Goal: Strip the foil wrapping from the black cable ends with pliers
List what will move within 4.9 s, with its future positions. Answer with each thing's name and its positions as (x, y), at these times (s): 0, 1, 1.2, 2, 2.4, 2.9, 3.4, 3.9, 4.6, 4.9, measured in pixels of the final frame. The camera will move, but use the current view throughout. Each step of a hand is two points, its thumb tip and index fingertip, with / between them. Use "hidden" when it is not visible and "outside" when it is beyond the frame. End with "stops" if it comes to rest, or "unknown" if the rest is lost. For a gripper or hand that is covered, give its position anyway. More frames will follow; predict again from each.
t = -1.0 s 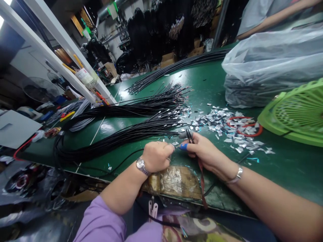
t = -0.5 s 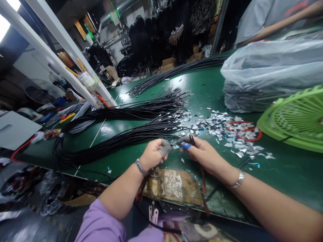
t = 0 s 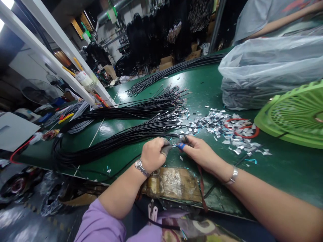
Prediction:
small pliers with red handles: (186, 141) (188, 142) (186, 143) (182, 144) (181, 145) (178, 146) (178, 148) (177, 148) (180, 146) (180, 145)
left hand: (169, 148)/(168, 147) (176, 146)/(170, 151) (177, 151)/(170, 155) (169, 142)/(165, 146) (167, 144)/(165, 146) (167, 145)/(166, 147) (165, 145)/(164, 148) (164, 150)/(165, 151) (168, 146)/(166, 147) (168, 145)/(167, 146)
right hand: (176, 144)/(179, 148) (175, 146)/(177, 146) (176, 148)/(179, 149) (176, 147)/(171, 143) (177, 148)/(171, 145) (174, 149)/(170, 146) (174, 150)/(170, 150) (172, 149)/(173, 153) (175, 147)/(172, 149) (175, 147)/(171, 144)

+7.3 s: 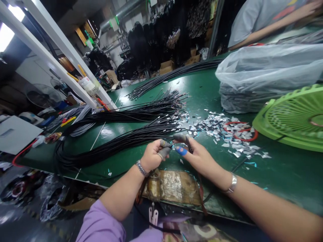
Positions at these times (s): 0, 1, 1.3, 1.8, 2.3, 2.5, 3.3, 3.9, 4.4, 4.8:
small pliers with red handles: (189, 145) (192, 144) (191, 145) (185, 145) (184, 155) (182, 152) (182, 150) (191, 147) (186, 147) (183, 151)
left hand: (173, 149)/(170, 149) (175, 152)/(171, 150) (174, 148)/(170, 150) (176, 151)/(170, 153) (174, 149)/(169, 150) (171, 148)/(169, 150) (175, 150)/(171, 151) (170, 150)/(170, 152) (175, 151)/(170, 152) (177, 151)/(169, 155)
right hand: (175, 145)/(172, 137) (179, 143)/(177, 135) (178, 142)/(178, 143) (176, 145)/(180, 151) (179, 155)/(180, 158) (181, 154)/(178, 154) (177, 150)/(182, 155) (180, 145)/(184, 151) (173, 150)/(178, 153) (177, 151)/(179, 154)

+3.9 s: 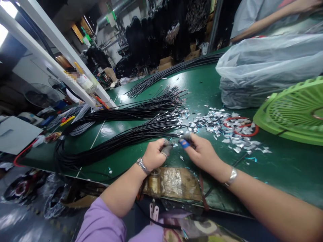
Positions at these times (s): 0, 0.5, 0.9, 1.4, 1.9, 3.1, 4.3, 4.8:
small pliers with red handles: (191, 143) (186, 143) (183, 148) (186, 144) (186, 148) (203, 131) (190, 140) (189, 143)
left hand: (170, 147)/(170, 149) (175, 148)/(170, 149) (177, 147)/(169, 152) (175, 148)/(168, 153) (174, 156)/(168, 157) (170, 141)/(165, 147) stops
right hand: (180, 142)/(184, 147) (173, 147)/(178, 150) (177, 148)/(179, 151) (177, 147)/(176, 150) (176, 153)/(180, 158) (187, 131)/(192, 138) (177, 139)/(177, 145) (173, 147)/(174, 144)

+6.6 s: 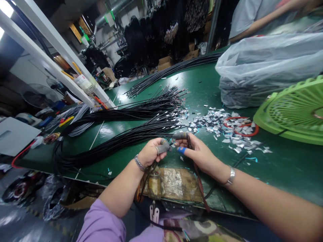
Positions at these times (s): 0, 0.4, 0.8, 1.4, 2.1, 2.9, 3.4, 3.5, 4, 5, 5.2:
small pliers with red handles: (189, 143) (191, 141) (190, 141) (185, 144) (184, 144) (178, 145) (178, 147) (178, 146) (182, 146) (186, 146) (187, 146)
left hand: (172, 144)/(167, 149) (174, 146)/(169, 151) (176, 150)/(169, 152) (175, 148)/(168, 150) (168, 141)/(164, 145) (172, 145)/(167, 148) stops
right hand: (175, 147)/(175, 139) (175, 143)/(176, 138) (176, 143)/(175, 139) (172, 147)/(172, 140) (180, 144)/(176, 140) (179, 148)/(173, 143) (181, 150)/(175, 147) (181, 150)/(175, 146) (174, 148)/(172, 147) (178, 147)/(175, 143) (177, 146)/(175, 141)

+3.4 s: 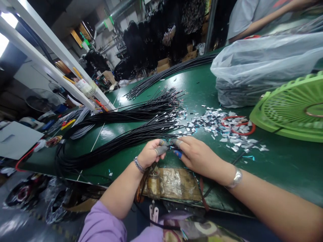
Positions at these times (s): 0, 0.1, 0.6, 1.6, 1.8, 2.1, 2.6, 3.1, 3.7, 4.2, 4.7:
small pliers with red handles: (176, 147) (176, 147) (180, 146) (184, 146) (185, 145) (185, 147) (183, 143) (180, 147) (188, 147) stops
left hand: (171, 147)/(165, 150) (169, 145)/(164, 148) (172, 148)/(168, 150) (171, 145)/(166, 148) (171, 146)/(167, 148) (166, 151)/(168, 151) (168, 149)/(168, 152) (167, 149)/(167, 150) (174, 154)/(171, 156) (174, 147)/(167, 153) (172, 144)/(166, 151)
right hand: (179, 150)/(173, 147) (179, 150)/(174, 146) (172, 148)/(170, 147) (176, 147)/(173, 143) (175, 146)/(173, 141) (175, 147)/(174, 140) (172, 145)/(175, 148) (173, 148)/(175, 151) (175, 152)/(178, 156) (177, 150)/(182, 153) (178, 146)/(181, 149)

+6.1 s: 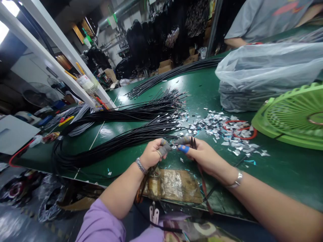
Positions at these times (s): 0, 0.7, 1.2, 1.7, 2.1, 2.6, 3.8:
small pliers with red handles: (193, 145) (190, 146) (195, 145) (191, 146) (193, 143) (187, 147) (183, 161)
black cable with foil-wrapped end: (165, 147) (166, 148) (166, 149) (168, 151) (166, 153) (167, 152) (169, 161)
left hand: (174, 146)/(168, 150) (175, 148)/(169, 152) (176, 148)/(169, 152) (177, 152)/(170, 156) (175, 156)/(171, 156) (174, 156)/(170, 157) (178, 170)/(170, 166)
right hand: (176, 147)/(179, 146) (173, 148)/(178, 148) (176, 145)/(179, 140) (175, 150)/(177, 145) (177, 145)/(178, 143) (176, 154)/(173, 146) (181, 167)/(184, 169)

